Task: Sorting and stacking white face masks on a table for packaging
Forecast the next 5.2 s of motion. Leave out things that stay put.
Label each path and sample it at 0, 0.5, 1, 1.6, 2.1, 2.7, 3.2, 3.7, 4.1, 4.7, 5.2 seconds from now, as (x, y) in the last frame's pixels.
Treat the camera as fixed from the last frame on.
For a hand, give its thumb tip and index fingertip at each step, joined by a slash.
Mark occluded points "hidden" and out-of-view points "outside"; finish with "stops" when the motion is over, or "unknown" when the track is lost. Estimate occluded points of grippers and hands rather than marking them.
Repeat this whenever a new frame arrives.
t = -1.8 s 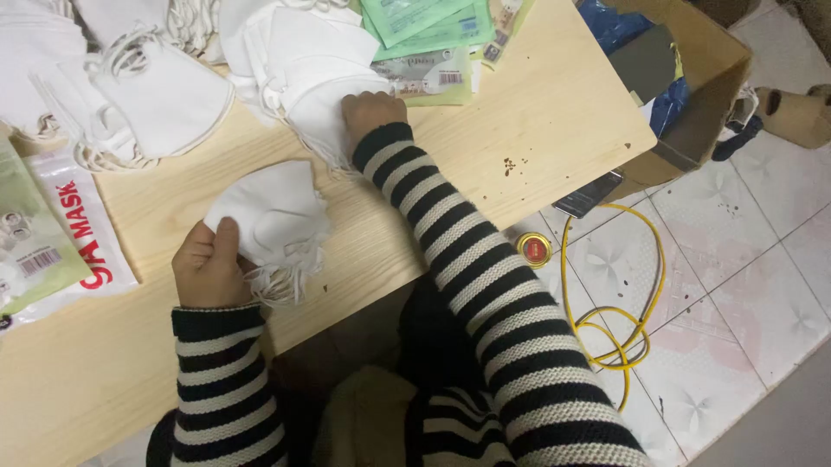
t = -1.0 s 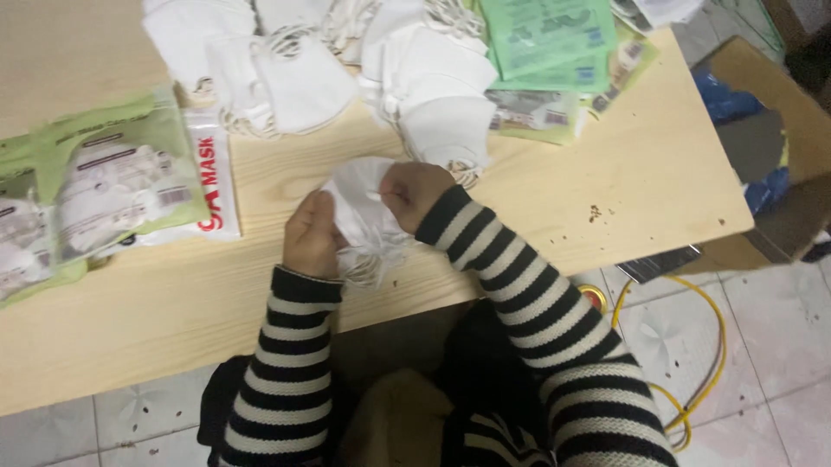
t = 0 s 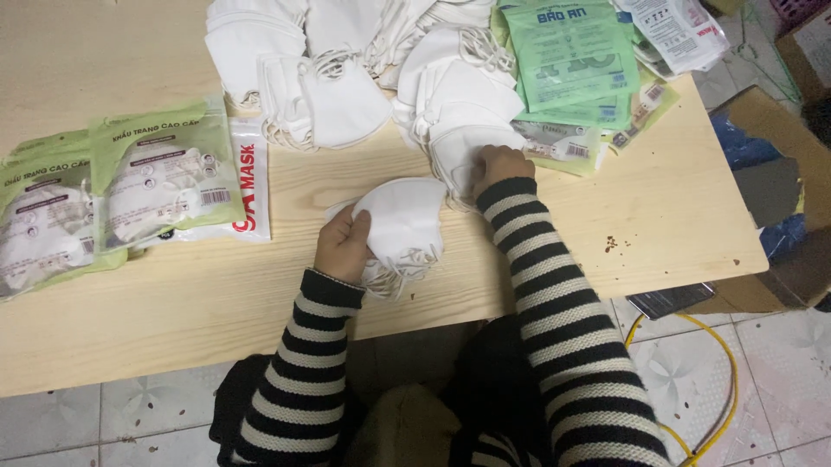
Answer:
stack of white face masks: (399, 228) (399, 229) (392, 233) (392, 229) (396, 234) (397, 227) (401, 227) (405, 238) (394, 240) (391, 248) (390, 238)
white face mask: (465, 156) (461, 163) (394, 218) hidden hidden hidden hidden hidden hidden hidden hidden
white face mask: hidden hidden (477, 155) (460, 156) (428, 186) hidden hidden hidden hidden hidden hidden
white face mask: hidden hidden hidden hidden (490, 146) (490, 146) (467, 151) (444, 182) (400, 222) (417, 183) hidden
left hand: (362, 212)/(373, 205) (361, 209)/(373, 203) (367, 214)/(371, 204) (359, 213)/(365, 208) (363, 208)/(378, 207) (361, 211)/(367, 207) (379, 224)/(350, 183) (350, 197)/(379, 206) (371, 214)/(373, 208) (341, 195)/(379, 203) (354, 208)/(358, 195)
right hand: (481, 173)/(481, 160) (465, 175)/(464, 170) (416, 207)/(416, 202) (475, 170)/(476, 162) (439, 188)/(442, 185) (441, 175)/(442, 170) (471, 174)/(473, 160) (455, 182)/(454, 184) (412, 219)/(414, 211) (460, 161)/(462, 154) (465, 163)/(464, 154)

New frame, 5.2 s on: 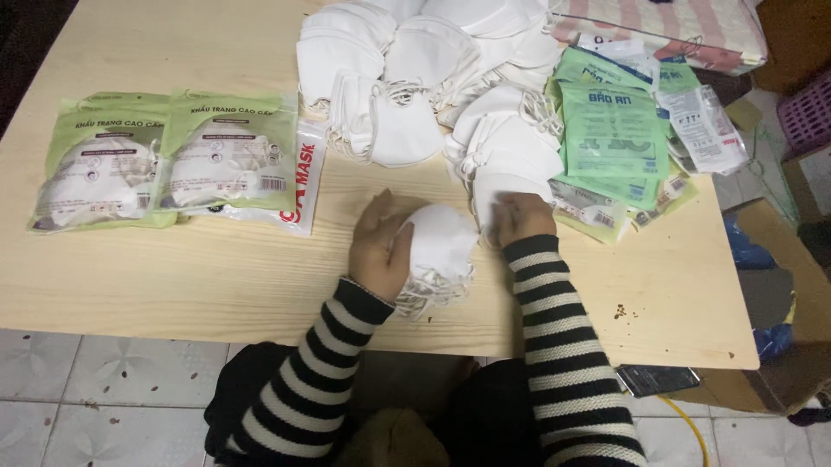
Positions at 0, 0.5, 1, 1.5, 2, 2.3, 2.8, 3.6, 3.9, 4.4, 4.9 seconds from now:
stack of white face masks: (435, 253) (414, 240) (386, 238) (391, 240) (387, 259) (405, 262) (475, 197) (423, 180) stops
small stack of white face masks: hidden hidden hidden hidden (354, 171) (366, 184) (402, 212) (412, 224) (426, 244) (420, 228) (405, 221)
white face mask: (504, 195) (504, 200) (432, 229) (427, 230) hidden hidden hidden hidden hidden hidden hidden
white face mask: hidden hidden hidden hidden hidden hidden (504, 188) (445, 241) (434, 243) hidden hidden
left hand: (410, 219)/(414, 208) (409, 202)/(402, 199) (409, 200)/(419, 191) (415, 206)/(427, 201) (305, 163)/(321, 152) (315, 172)/(327, 166) (367, 186)/(378, 184) (401, 202)/(419, 192) (421, 216)/(432, 211) (395, 201)/(408, 202) (390, 199)/(398, 192)
right hand: (503, 203)/(503, 195) (517, 200)/(520, 204) (452, 226)/(456, 222) (435, 226)/(443, 222) (406, 268)/(420, 204) (412, 268)/(425, 211) (497, 198)/(531, 163) (460, 213)/(463, 211) (447, 216)/(450, 216) (498, 204)/(534, 170) (520, 185)/(526, 182)

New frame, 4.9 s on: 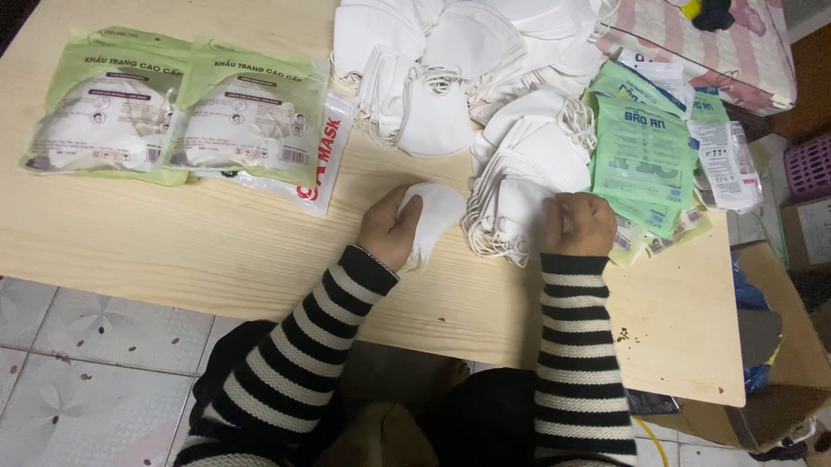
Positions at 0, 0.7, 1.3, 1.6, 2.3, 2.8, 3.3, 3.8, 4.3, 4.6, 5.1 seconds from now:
small stack of white face masks: (431, 221) (446, 241) (443, 232) (432, 222) (444, 242) (443, 232) (441, 231) (438, 225) (447, 244) (451, 239) (441, 232)
white face mask: (523, 208) (458, 236) hidden hidden hidden hidden hidden hidden hidden hidden hidden
white face mask: hidden (531, 200) (531, 200) (530, 206) (451, 236) hidden hidden hidden hidden hidden hidden
white face mask: hidden hidden hidden hidden (536, 204) (536, 204) (531, 207) (519, 234) (457, 239) hidden hidden
left hand: (419, 196)/(427, 189) (434, 201)/(446, 195) (425, 201)/(435, 192) (421, 197)/(424, 184) (432, 209)/(442, 202) (428, 203)/(433, 193) (426, 200)/(434, 191) (422, 196)/(427, 183) (437, 204)/(447, 208) (435, 203)/(443, 204) (446, 196)/(422, 187)
right hand: (550, 199)/(558, 198) (491, 215)/(494, 210) (526, 218)/(560, 194) (543, 207)/(565, 205) (453, 232)/(469, 217) (523, 215)/(568, 188) (539, 209)/(564, 188) (553, 201)/(558, 198) (480, 212)/(483, 212) (524, 207)/(557, 182) (534, 206)/(555, 198)

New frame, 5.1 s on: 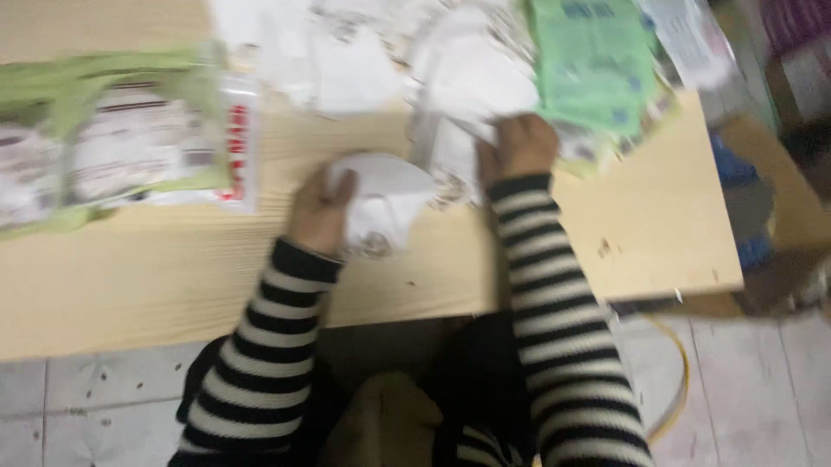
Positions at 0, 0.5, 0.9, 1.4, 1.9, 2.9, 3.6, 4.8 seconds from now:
small stack of white face masks: (380, 198) (377, 199) (387, 209) (388, 203) (384, 203) (377, 213) (382, 221) (401, 215)
white face mask: (461, 145) (413, 192) (418, 202) hidden hidden hidden hidden hidden
white face mask: hidden (519, 152) (519, 152) (519, 152) (513, 151) (492, 227) (437, 221) hidden
left hand: (369, 160)/(349, 155) (353, 167)/(359, 154) (370, 178)/(371, 163) (365, 175)/(364, 158) (362, 176)/(361, 157) (372, 183)/(369, 172) (368, 182)/(373, 172) (370, 192)/(355, 138)
right hand: (479, 141)/(498, 127) (401, 187)/(418, 174) (393, 175)/(401, 170) (454, 148)/(494, 109) (466, 145)/(489, 125) (407, 177)/(408, 168) (386, 200)/(407, 187) (467, 147)/(477, 131)

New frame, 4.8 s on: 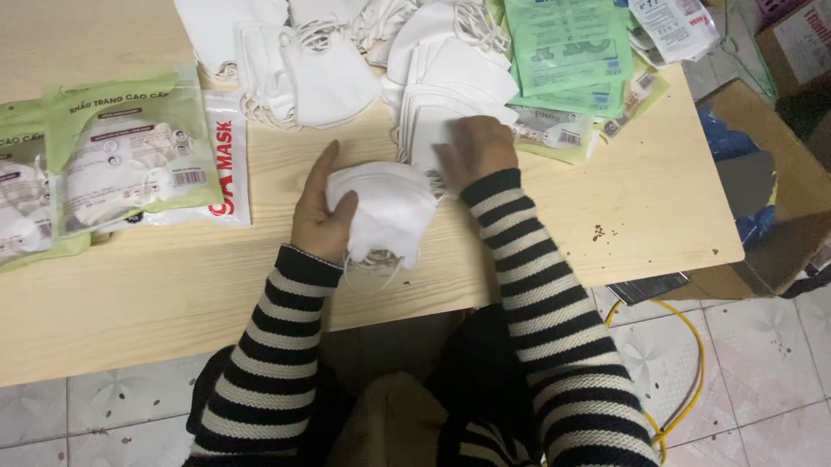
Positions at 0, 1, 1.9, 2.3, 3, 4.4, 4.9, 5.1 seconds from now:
small stack of white face masks: (383, 214) (373, 225) (373, 206) (371, 208) (372, 213) (365, 219) (381, 218) (381, 213)
white face mask: (441, 134) (395, 172) hidden hidden hidden hidden hidden hidden
white face mask: hidden hidden (433, 134) (433, 134) (436, 136) (384, 205) (387, 205) (389, 197)
left hand: (351, 194)/(331, 143) (316, 159)/(360, 186) (337, 176)/(342, 157) (339, 178)/(346, 167) (344, 185)/(352, 175) (348, 174)/(357, 175) (349, 168)/(365, 173) (345, 171)/(359, 180)
right hand: (445, 142)/(455, 125) (420, 172)/(427, 148) (441, 149)/(464, 114) (437, 149)/(463, 123) (449, 144)/(467, 120) (388, 194)/(399, 168) (401, 180)/(407, 155) (404, 173)/(413, 152)

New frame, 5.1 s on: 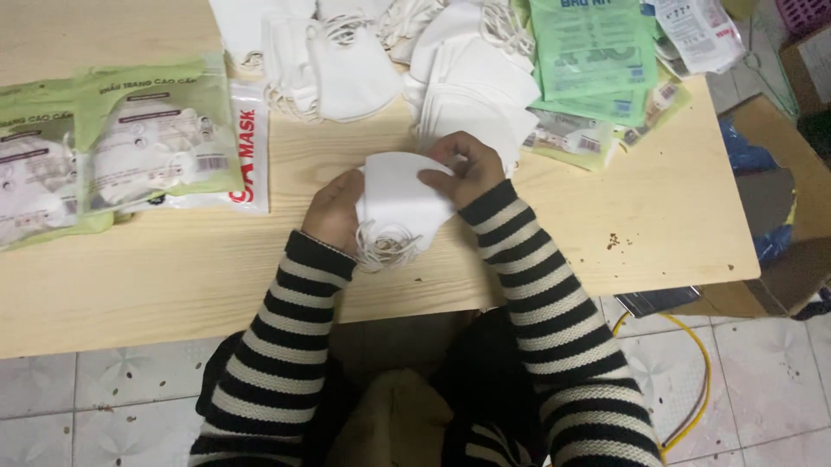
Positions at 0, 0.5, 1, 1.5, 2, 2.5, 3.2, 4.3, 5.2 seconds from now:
small stack of white face masks: (396, 210) (392, 214) (383, 223) (396, 213) (386, 211) (389, 224) (399, 207) (380, 205) (385, 196)
white face mask: (405, 195) (401, 203) (423, 178) (400, 204) hidden hidden hidden hidden hidden
white face mask: hidden hidden hidden (480, 131) (464, 138) (408, 187) hidden hidden hidden
white face mask: hidden hidden hidden hidden hidden (486, 131) (486, 131) (438, 140) (393, 188)
left hand: (364, 167)/(377, 176) (357, 163)/(376, 169) (358, 165)/(375, 170) (375, 174)/(379, 170) (363, 183)/(369, 177) (368, 172)/(375, 169) (369, 179)/(373, 168) (345, 168)/(354, 159) (351, 168)/(360, 158)
right hand: (420, 172)/(430, 151) (426, 170)/(427, 164) (455, 145)/(461, 138) (432, 160)/(435, 155) (473, 148)/(490, 129) (426, 164)/(433, 160) (462, 150)/(496, 115) (449, 157)/(461, 146) (460, 132)/(473, 119)

